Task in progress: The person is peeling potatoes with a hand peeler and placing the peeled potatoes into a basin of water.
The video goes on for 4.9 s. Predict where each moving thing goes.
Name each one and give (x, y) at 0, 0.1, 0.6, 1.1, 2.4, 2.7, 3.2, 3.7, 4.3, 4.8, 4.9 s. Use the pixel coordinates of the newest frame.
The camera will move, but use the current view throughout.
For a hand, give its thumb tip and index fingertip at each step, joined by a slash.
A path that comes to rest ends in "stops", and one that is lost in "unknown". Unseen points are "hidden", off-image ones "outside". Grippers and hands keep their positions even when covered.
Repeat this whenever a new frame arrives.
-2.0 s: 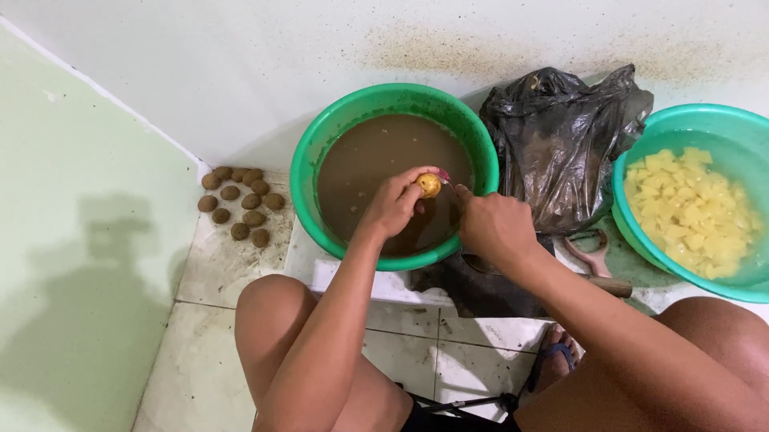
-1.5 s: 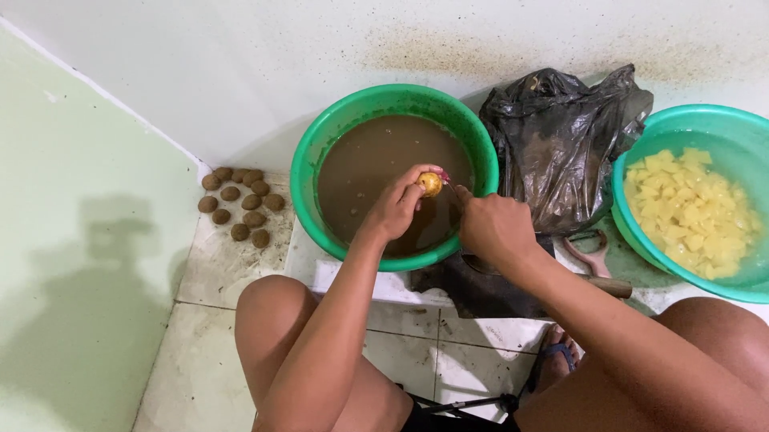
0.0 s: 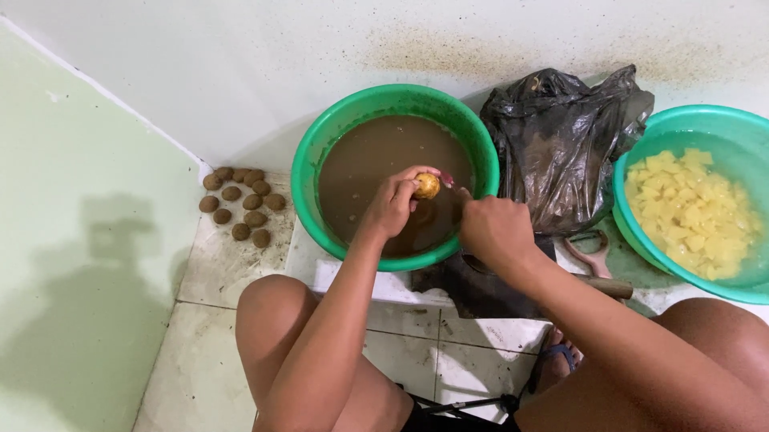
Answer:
small yellow potato: (427, 185) (426, 186) (421, 183) (412, 188) (396, 179) (406, 178) (417, 180) (421, 183) (406, 181) (412, 184) (421, 190)
pink toothbrush: (454, 186) (450, 200) (445, 217) (432, 194) (442, 212) (453, 178) (440, 188) (445, 187) (441, 223) (443, 187) (436, 188)
left hand: (416, 182)/(440, 174) (418, 183)/(439, 174) (421, 183)/(432, 172) (424, 199)/(417, 185) (407, 178)/(409, 175) (416, 192)/(409, 165) (429, 191)/(419, 168) (430, 196)/(425, 169) (416, 191)/(404, 168) (420, 194)/(413, 174) (433, 200)/(423, 179)
right hand: (476, 215)/(471, 211) (475, 221)/(475, 222) (465, 235)/(472, 235) (464, 233)/(444, 210) (468, 233)/(476, 233) (476, 199)/(463, 193) (459, 223)/(452, 204) (462, 208)/(454, 196) (465, 235)/(467, 234) (465, 211)/(451, 195) (459, 220)/(446, 200)

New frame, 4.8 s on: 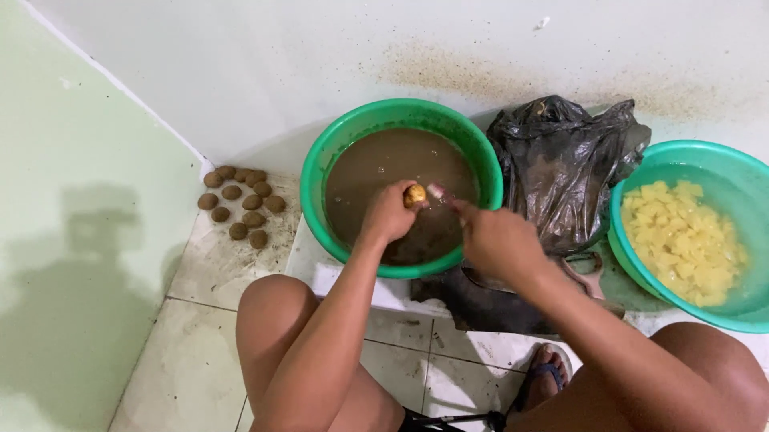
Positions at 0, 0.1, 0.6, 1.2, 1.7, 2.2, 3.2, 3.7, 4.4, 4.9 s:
left hand: (422, 205)/(416, 185) (435, 211)/(426, 190) (437, 214)/(429, 195) (431, 208)/(423, 190) (427, 206)/(425, 197) (431, 207)/(419, 190) (429, 207)/(422, 189) (433, 208)/(428, 192) (421, 199)/(410, 181) (414, 183)/(414, 180)
right hand: (466, 223)/(453, 207) (460, 232)/(448, 212) (463, 246)/(450, 212) (461, 244)/(445, 217) (460, 246)/(443, 219) (473, 230)/(461, 212) (466, 232)/(455, 213) (461, 231)/(450, 210) (465, 218)/(459, 205) (459, 223)/(454, 211)

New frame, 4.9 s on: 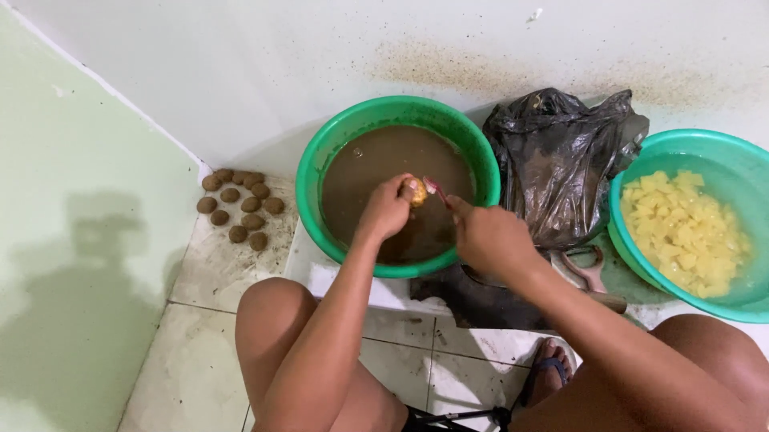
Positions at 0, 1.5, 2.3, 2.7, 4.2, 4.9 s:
pink toothbrush: (441, 196) (435, 197) (453, 198) (443, 213) (426, 204) (438, 198)
left hand: (412, 180)/(413, 177) (411, 177)/(423, 198) (419, 178)/(426, 186) (424, 189)/(424, 172) (419, 205)/(413, 185) (425, 212)/(423, 194)
right hand: (458, 220)/(453, 208) (461, 244)/(448, 210) (466, 221)/(463, 212) (464, 237)/(474, 242) (455, 253)/(439, 222) (464, 245)/(453, 218)

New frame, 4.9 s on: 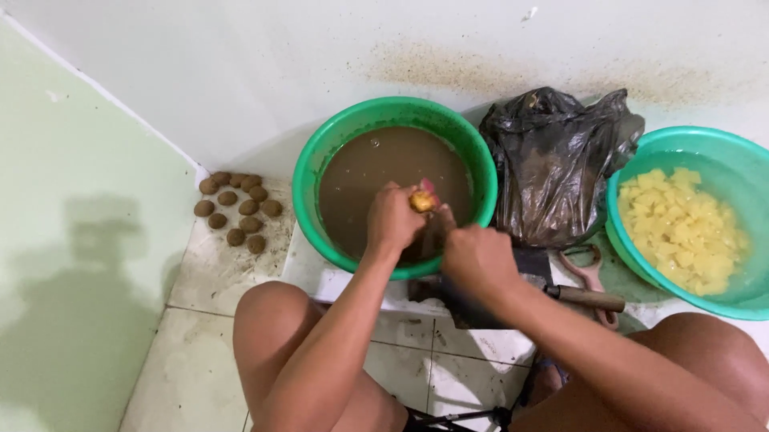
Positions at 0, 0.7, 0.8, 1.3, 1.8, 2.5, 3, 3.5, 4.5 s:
pink toothbrush: (434, 198) (438, 195) (433, 199) (433, 197) (452, 209) (441, 193) (438, 197) stops
left hand: (421, 212)/(419, 194) (422, 207)/(419, 189) (416, 206)/(412, 190) (418, 203)/(414, 187) (415, 210)/(412, 182) (438, 211)/(433, 187) (432, 212)/(426, 188) (428, 207)/(422, 186) (424, 206)/(418, 185)
right hand: (460, 245)/(449, 218) (462, 236)/(449, 208) (459, 246)/(444, 214) (459, 243)/(445, 213) (465, 229)/(468, 228) (463, 231)/(451, 207) (460, 239)/(450, 211) (455, 255)/(449, 215) (459, 250)/(450, 217)

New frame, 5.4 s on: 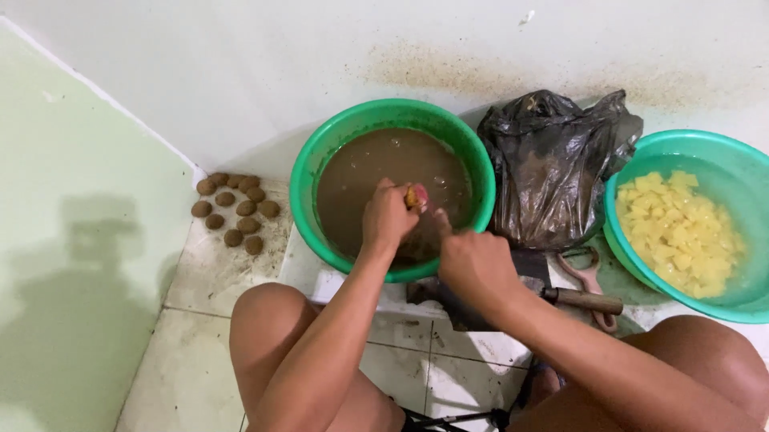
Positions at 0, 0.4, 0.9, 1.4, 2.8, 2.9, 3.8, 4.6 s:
small yellow potato: (412, 198) (414, 194) (403, 190) (415, 199) (406, 184) (404, 185) (418, 194) (414, 199)
pink toothbrush: (427, 204) (422, 202) (447, 208) (432, 202) (433, 195) (429, 201) (422, 200) (436, 203)
left hand: (418, 207)/(411, 191) (416, 201)/(411, 197) (414, 202)/(404, 177) (414, 209)/(415, 183) (408, 187)/(401, 170) (408, 192)/(400, 175) (414, 201)/(414, 193) (415, 208)/(411, 193)
right hand: (458, 251)/(442, 219) (452, 248)/(434, 214) (468, 225)/(469, 230) (452, 234)/(443, 220) (459, 232)/(447, 209) (455, 238)/(442, 217) (452, 251)/(434, 214) (457, 236)/(446, 220)

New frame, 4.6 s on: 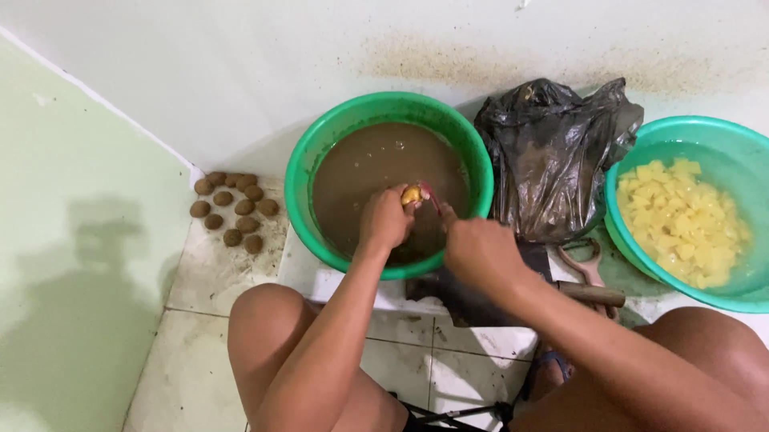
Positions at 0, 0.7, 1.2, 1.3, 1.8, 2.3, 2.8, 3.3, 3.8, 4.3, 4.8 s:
small yellow potato: (412, 196) (408, 189) (416, 196) (412, 197) (411, 198) (413, 198) (417, 198) (409, 179) (412, 186) stops
pink toothbrush: (434, 199) (450, 188) (434, 193) (429, 198) (423, 204) (424, 201) (430, 198) (456, 184) (428, 192) (429, 193) (429, 185)
left hand: (413, 204)/(409, 190) (416, 202)/(408, 175) (421, 209)/(419, 180) (414, 207)/(411, 182) (409, 204)/(411, 184) (417, 206)/(420, 192) (418, 204)/(417, 189) (420, 193)/(411, 162) (422, 206)/(409, 172) stops
right hand: (456, 232)/(444, 216) (463, 208)/(467, 216) (457, 231)/(447, 205) (454, 242)/(441, 212) (451, 254)/(436, 219) (453, 250)/(437, 214) (456, 244)/(443, 211) (475, 208)/(469, 203) (450, 227)/(440, 216) (456, 239)/(441, 207) (454, 230)/(443, 201)

